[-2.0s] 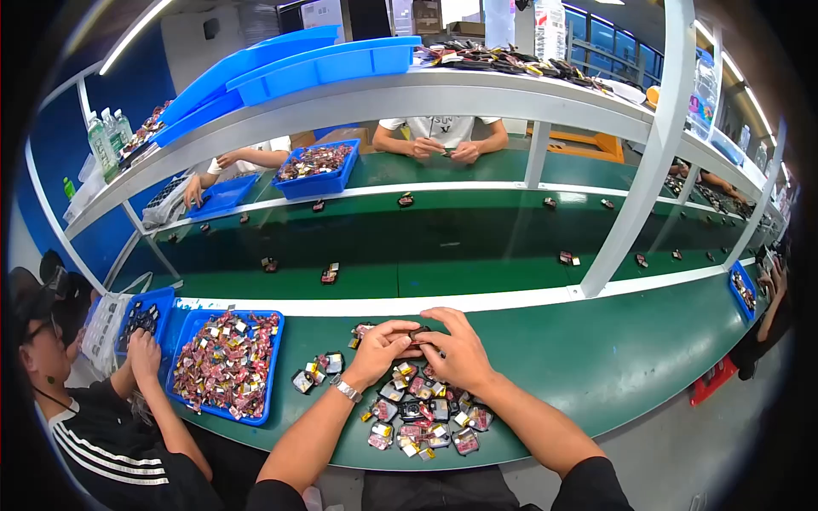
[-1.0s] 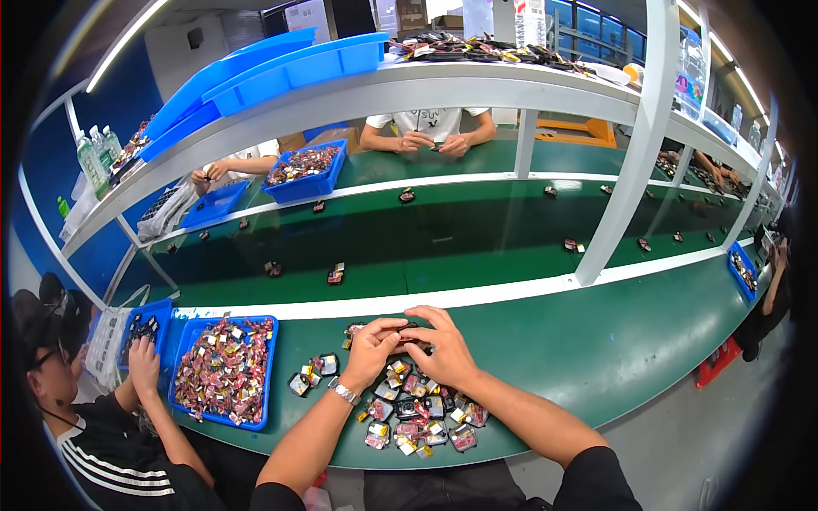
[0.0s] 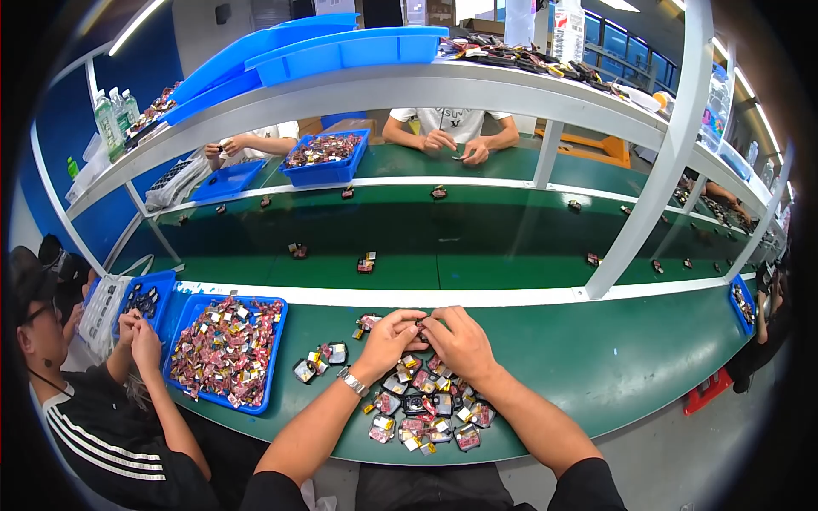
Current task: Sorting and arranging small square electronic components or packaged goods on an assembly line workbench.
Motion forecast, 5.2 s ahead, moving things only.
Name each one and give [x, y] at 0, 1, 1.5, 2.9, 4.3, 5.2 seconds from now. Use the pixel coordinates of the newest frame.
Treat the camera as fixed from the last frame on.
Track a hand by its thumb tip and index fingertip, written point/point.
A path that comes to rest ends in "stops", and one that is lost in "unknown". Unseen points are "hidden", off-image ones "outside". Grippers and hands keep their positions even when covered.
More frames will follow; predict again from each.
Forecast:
small black-cased circuit module: [421, 330] [456, 266] [556, 268] stops
small black-cased circuit module: [367, 262] [367, 262] [341, 275] [427, 327] [429, 330] [432, 325]
left hand: [416, 326]/[424, 315] [399, 315]/[401, 308] [392, 304]/[392, 300] [414, 328]/[420, 311] [412, 330]/[420, 318] [401, 324]/[403, 312]
right hand: [433, 331]/[429, 323] [463, 258]/[474, 243] [392, 273]/[405, 252] [435, 336]/[430, 326] [424, 339]/[422, 332] [416, 338]/[412, 328]

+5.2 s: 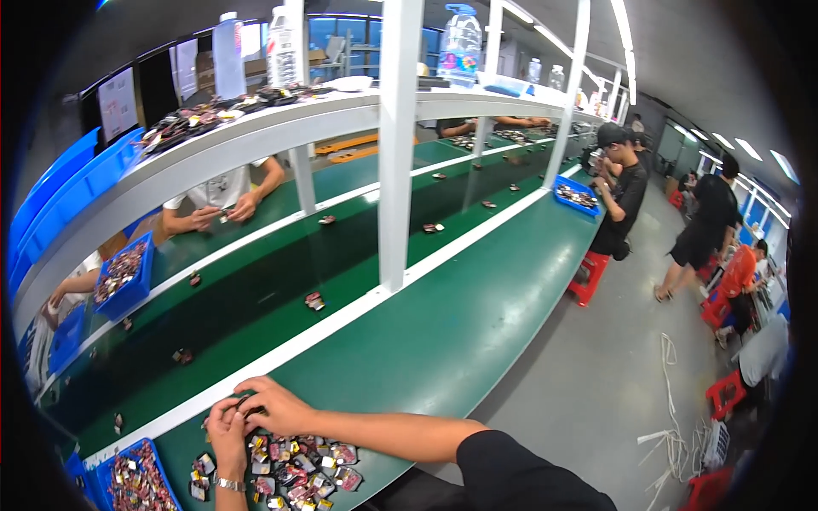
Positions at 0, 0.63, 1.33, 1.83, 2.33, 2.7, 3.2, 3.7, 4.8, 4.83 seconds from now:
small black-cased circuit module: [245, 405] [250, 409] [252, 409] [250, 405] [273, 322] [300, 309] stops
small black-cased circuit module: [183, 356] [183, 356] [183, 356] [183, 356] [183, 356] [242, 314] [278, 401] [268, 404] [261, 406] [260, 406]
left hand: [237, 411]/[233, 401] [243, 412]/[242, 398] [245, 411]/[244, 398] [244, 410]/[242, 396] [251, 404]/[254, 394] [252, 399]/[256, 394] [242, 404]/[261, 399] [247, 412]/[250, 397] stops
right hand: [253, 418]/[245, 412] [255, 413]/[248, 407] [255, 412]/[248, 405] [255, 413]/[249, 405] [265, 332]/[255, 310] [232, 336]/[223, 306] [270, 419]/[233, 388] [270, 418]/[259, 408] [256, 416]/[253, 411] [256, 416]/[252, 411]

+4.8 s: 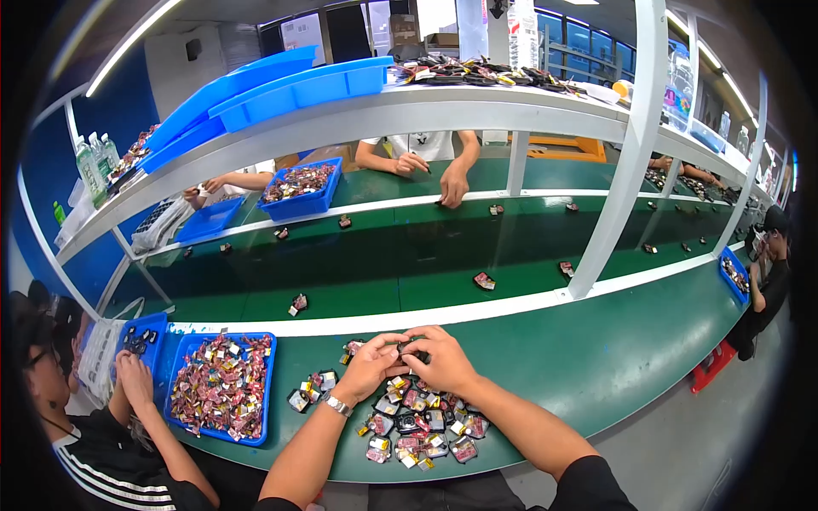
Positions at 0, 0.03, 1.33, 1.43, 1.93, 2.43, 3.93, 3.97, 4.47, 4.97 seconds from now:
small black-cased circuit module: [405, 351] [405, 351] [400, 347] [400, 348] [398, 348] [399, 348] [449, 285] stops
small black-cased circuit module: [298, 304] [298, 304] [298, 304] [298, 304] [298, 304] [298, 304] [364, 297] [375, 297] [410, 361] [401, 347]
left hand: [398, 352]/[405, 340] [397, 352]/[405, 340] [390, 348]/[397, 336] [390, 348]/[398, 336] [392, 347]/[400, 336] [393, 348]/[401, 336] [370, 337]/[371, 335] [368, 337]/[369, 335] [379, 346]/[383, 350] [389, 347]/[395, 332]
right hand: [408, 358]/[406, 353] [408, 358]/[406, 353] [410, 353]/[408, 345] [410, 354]/[408, 347] [405, 353]/[406, 345] [405, 352]/[408, 348] [371, 298]/[375, 291] [378, 300]/[381, 293] [399, 358]/[396, 336] [418, 346]/[409, 334]

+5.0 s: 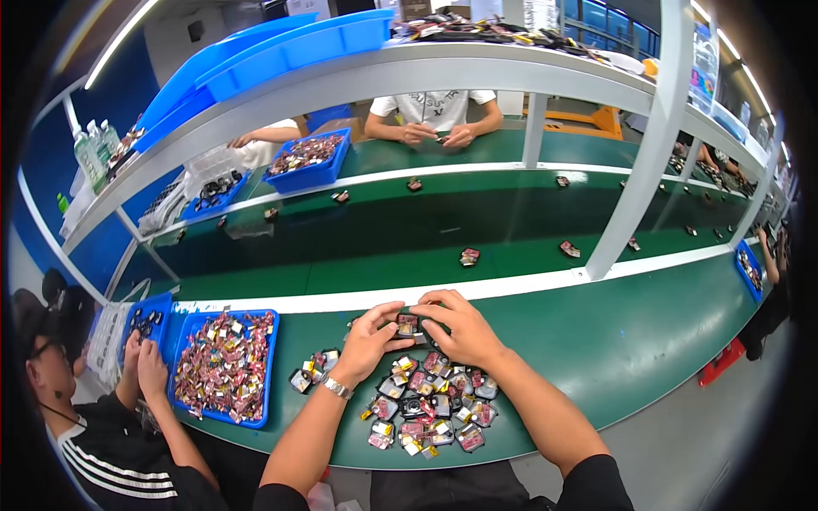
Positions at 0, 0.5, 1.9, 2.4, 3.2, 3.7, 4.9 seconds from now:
small black-cased circuit module: [408, 327] [400, 326] [422, 326] [423, 321] [423, 322] [419, 323] [431, 295]
right hand: [428, 324]/[419, 310] [422, 328]/[421, 321] [414, 335]/[413, 329] [410, 337]/[405, 328] [416, 328]/[415, 323] [412, 329]/[414, 322] [431, 293]/[432, 284]

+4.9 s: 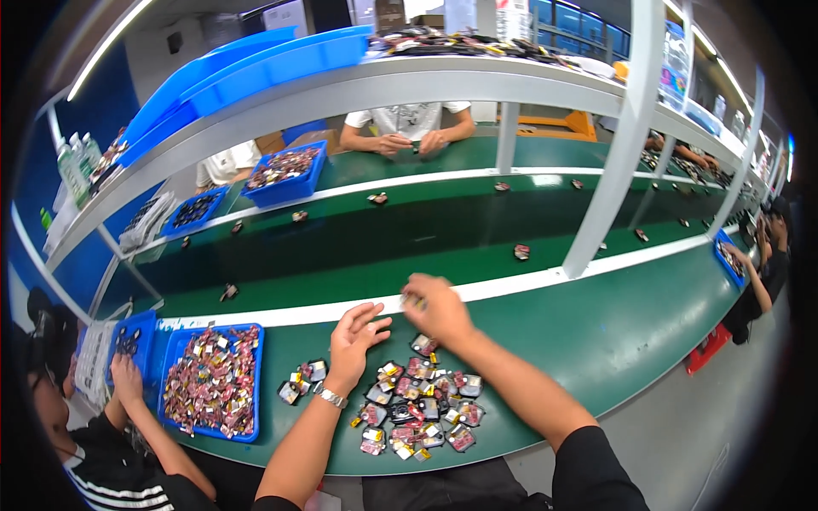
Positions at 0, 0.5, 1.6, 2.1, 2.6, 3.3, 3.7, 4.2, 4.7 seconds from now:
small black-cased circuit module: [414, 300] [554, 241] stops
small black-cased circuit module: [423, 345] [423, 345] [397, 333] [399, 334] [404, 339] stops
left hand: [374, 323]/[375, 308] [379, 329]/[383, 325] [396, 339]/[400, 316] [398, 344]/[404, 319] [396, 339]/[401, 325] [392, 335]/[399, 337] stops
right hand: [413, 300]/[414, 291] [438, 309]/[451, 295] [409, 336]/[407, 319] [413, 342]/[409, 333] [409, 341]/[409, 335] [410, 343]/[407, 339] stops

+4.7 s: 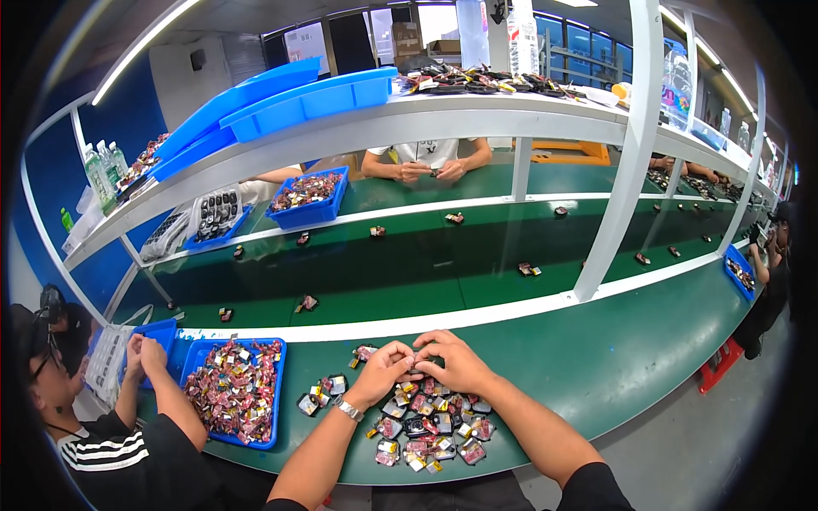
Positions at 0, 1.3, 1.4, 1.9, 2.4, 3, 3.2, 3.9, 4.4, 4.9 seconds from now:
small black-cased circuit module: [418, 364] [411, 356] stops
left hand: [411, 358]/[414, 358] [403, 353]/[411, 344] [403, 353]/[410, 344] [404, 355]/[409, 345] [399, 353]/[405, 345] [396, 353]/[399, 342] [396, 354]/[400, 343] [395, 353]/[398, 342] [398, 350]/[403, 339] [402, 350]/[407, 339]

